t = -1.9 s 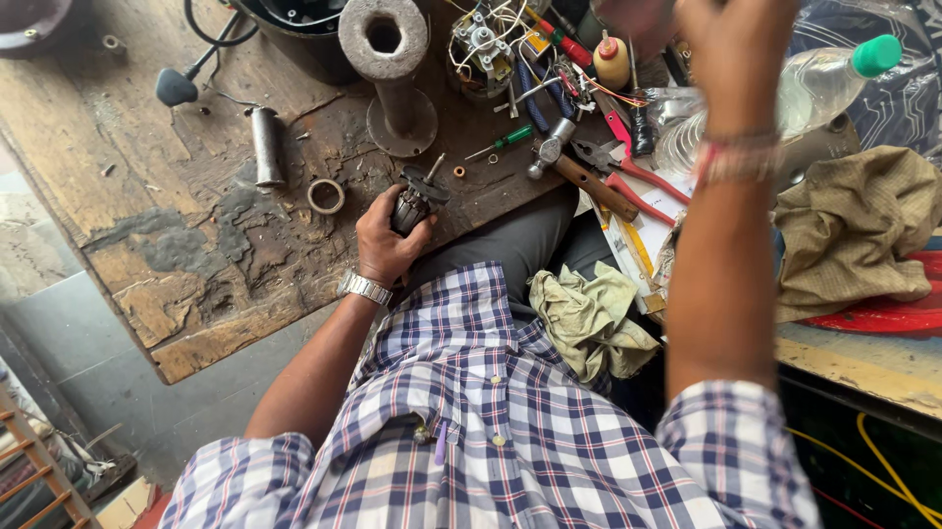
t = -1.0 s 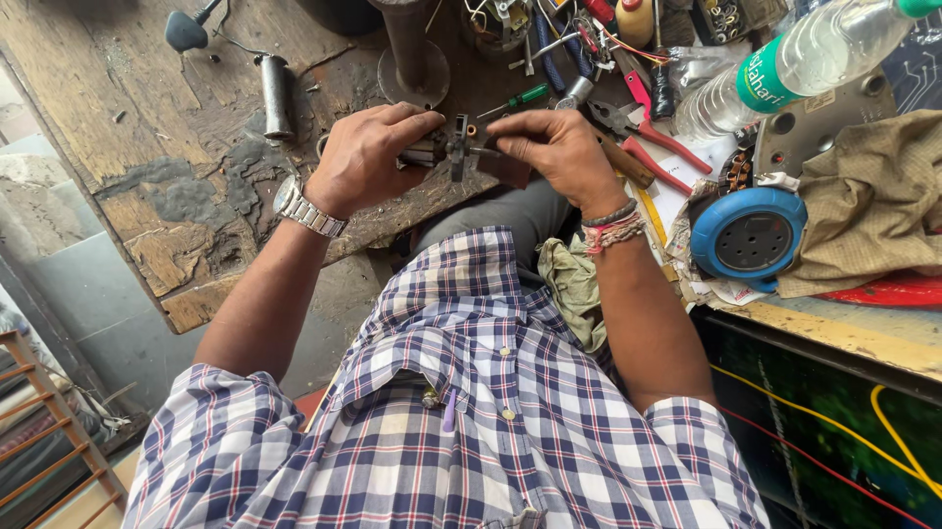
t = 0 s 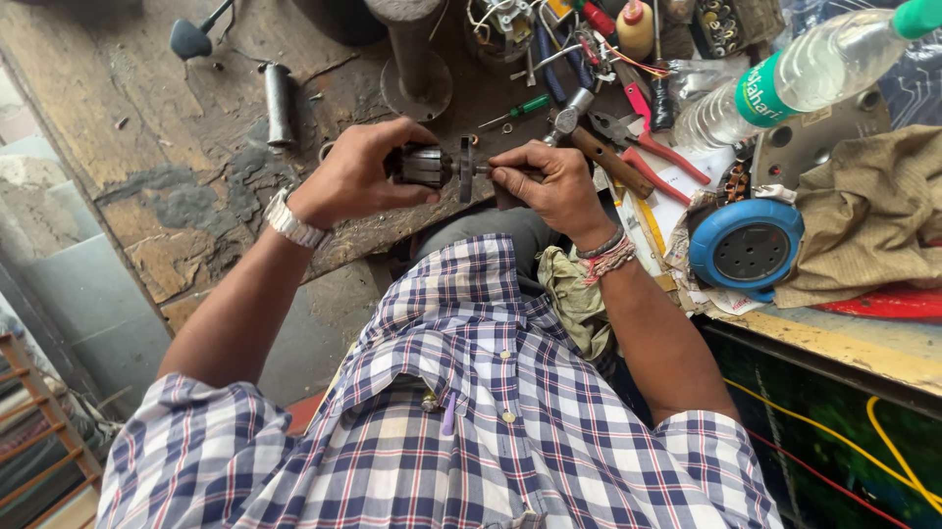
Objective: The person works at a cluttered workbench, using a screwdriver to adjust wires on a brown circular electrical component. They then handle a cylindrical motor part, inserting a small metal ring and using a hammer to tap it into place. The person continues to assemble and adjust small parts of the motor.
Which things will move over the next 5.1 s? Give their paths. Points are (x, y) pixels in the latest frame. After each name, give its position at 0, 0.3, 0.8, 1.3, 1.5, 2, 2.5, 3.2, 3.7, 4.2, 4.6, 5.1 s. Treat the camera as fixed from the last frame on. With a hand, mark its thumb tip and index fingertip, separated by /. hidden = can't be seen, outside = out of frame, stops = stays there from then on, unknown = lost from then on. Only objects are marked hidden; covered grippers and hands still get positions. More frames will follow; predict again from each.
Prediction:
reddish-brown sandpaper piece: (509, 193) (513, 196) (509, 199) (511, 199) (511, 195) (507, 194) (502, 190) (521, 170) (496, 197) (501, 192) (505, 198) (517, 202)
left hand: (432, 196)/(430, 146) (437, 194)/(435, 145) (432, 171)/(430, 145) (431, 173)/(433, 154) (436, 177)/(437, 141) (423, 168)/(431, 141) (421, 161)/(428, 137) (414, 152)/(421, 129) (420, 158)/(421, 151) (414, 176)/(419, 143) (417, 172)/(420, 147) (417, 184)/(420, 148)

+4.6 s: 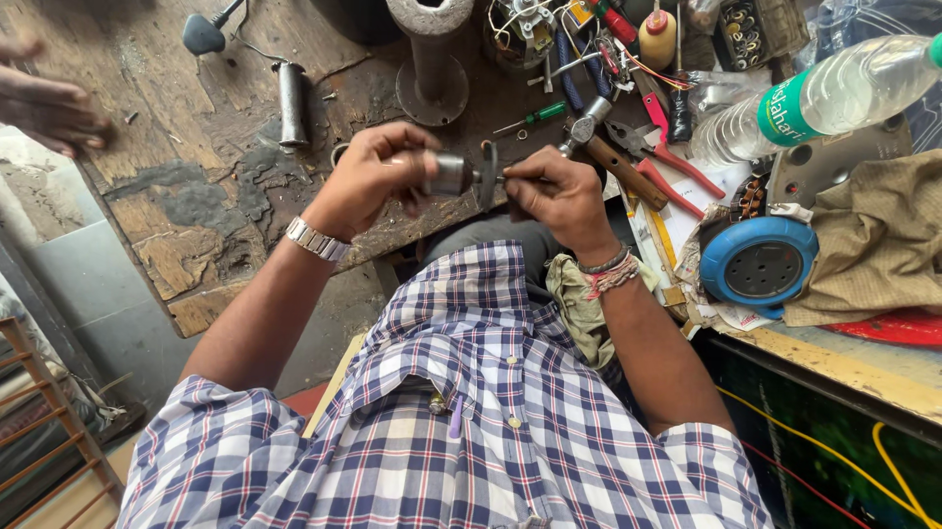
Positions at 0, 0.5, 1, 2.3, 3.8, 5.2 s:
reddish-brown sandpaper piece: (520, 204) (531, 208) (532, 197) (531, 197) (537, 180) (520, 193)
left hand: (433, 176)/(436, 151) (433, 188)/(437, 152) (436, 173)/(436, 145) (436, 177)/(433, 117) (429, 147)/(438, 145) (432, 163)/(443, 151)
right hand: (512, 184)/(512, 174) (517, 184)/(514, 180) (519, 174)/(518, 165) (518, 178)/(514, 168) (525, 178)/(525, 161) (511, 182)/(507, 172)

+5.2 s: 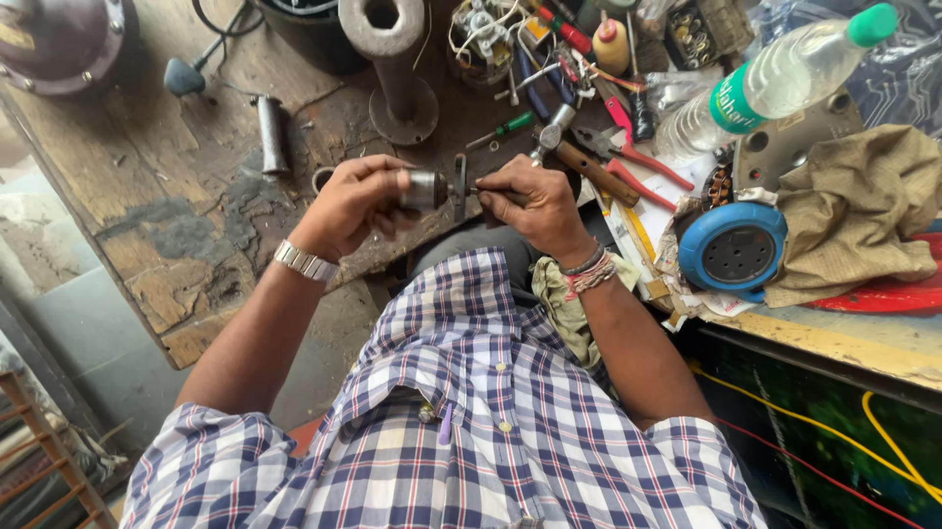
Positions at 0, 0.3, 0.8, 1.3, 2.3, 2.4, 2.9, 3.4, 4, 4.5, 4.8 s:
reddish-brown sandpaper piece: (497, 207) (495, 209) (498, 217) (499, 221) (580, 140) hidden hidden hidden hidden (626, 104) (626, 104)
left hand: (410, 186)/(420, 174) (407, 182)/(415, 172) (410, 189)/(418, 171) (413, 207)/(414, 176) (402, 178)/(405, 165) (401, 176)/(404, 164) (408, 183)/(406, 170) stops
right hand: (488, 198)/(483, 188) (487, 194)/(482, 183) (492, 196)/(487, 187) (493, 196)/(488, 188) (558, 133)/(563, 125) (583, 97)/(598, 81) (534, 21)/(527, 20) (552, 8)/(553, 4) outside (536, 51)/(531, 35) (528, 62)/(528, 53)

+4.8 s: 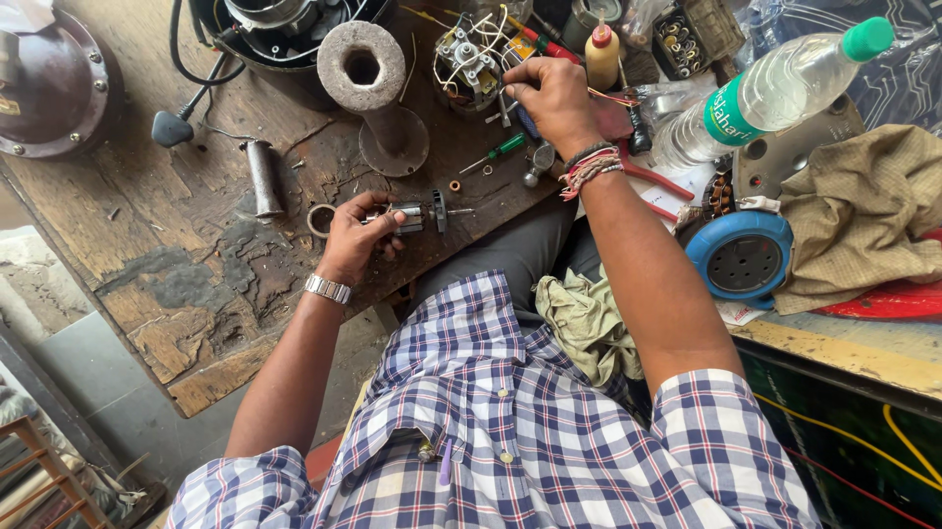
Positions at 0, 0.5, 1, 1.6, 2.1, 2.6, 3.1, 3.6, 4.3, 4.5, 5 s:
motor stator with bracket and loose wires: (469, 68) (470, 65) (466, 66) (459, 67) (446, 66) (453, 81) (463, 88) (471, 85) (476, 85) (477, 84) (448, 60)
right hand: (509, 85)/(508, 76) (506, 81)/(507, 73) (504, 81)/(506, 73) (510, 64)/(509, 58) (448, 82)/(429, 21) (477, 113)/(450, 65) (489, 123)/(470, 99) (452, 43)/(455, 26) (482, 13)/outside (485, 7)/(476, 4) (484, 9)/(491, 12)

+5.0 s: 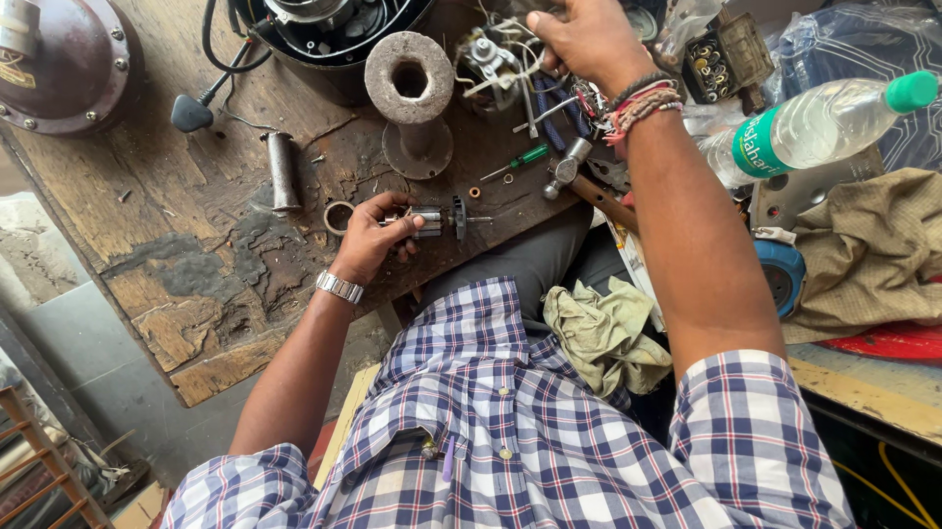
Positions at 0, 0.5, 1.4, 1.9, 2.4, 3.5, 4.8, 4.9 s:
motor stator with bracket and loose wires: (492, 66) (510, 79) (497, 76) (497, 73) (499, 71) (489, 81) stops
right hand: (533, 19)/(539, 22) (552, 35)/(550, 15) (512, 30)/(509, 24) (545, 4)/(545, 16) (534, 15)/(537, 7) (471, 26)/(477, 30) (467, 31)/(471, 27) (475, 33)/(475, 24)

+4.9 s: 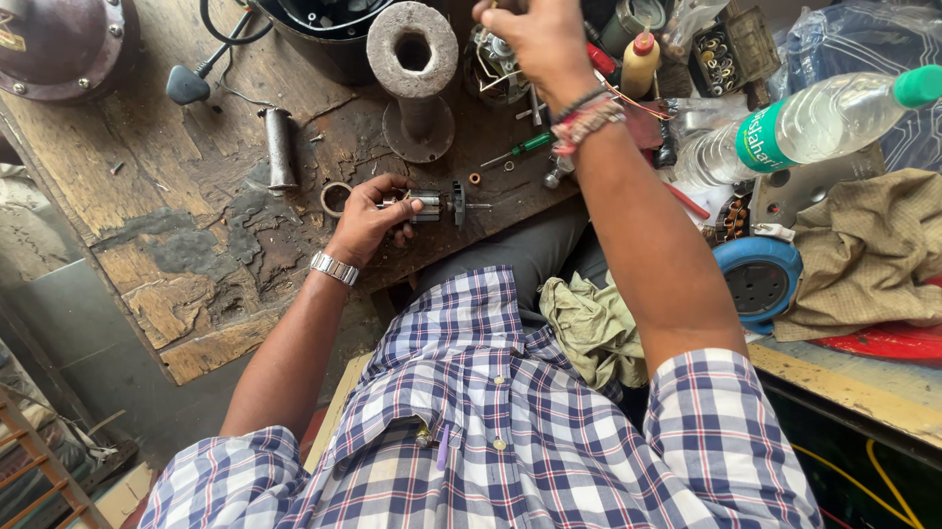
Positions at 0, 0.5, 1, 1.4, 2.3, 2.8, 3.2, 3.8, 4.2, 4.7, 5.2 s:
right hand: (484, 14)/(484, 5) (525, 48)/(523, 40) (526, 49)/(525, 41) (521, 34)/(521, 29) (508, 5)/(502, 3) (550, 73)/(548, 52) (525, 92)/(526, 86) (437, 182)/(442, 158) (464, 136)/(474, 131) (461, 82)/(456, 62) (511, 128)/(508, 113)

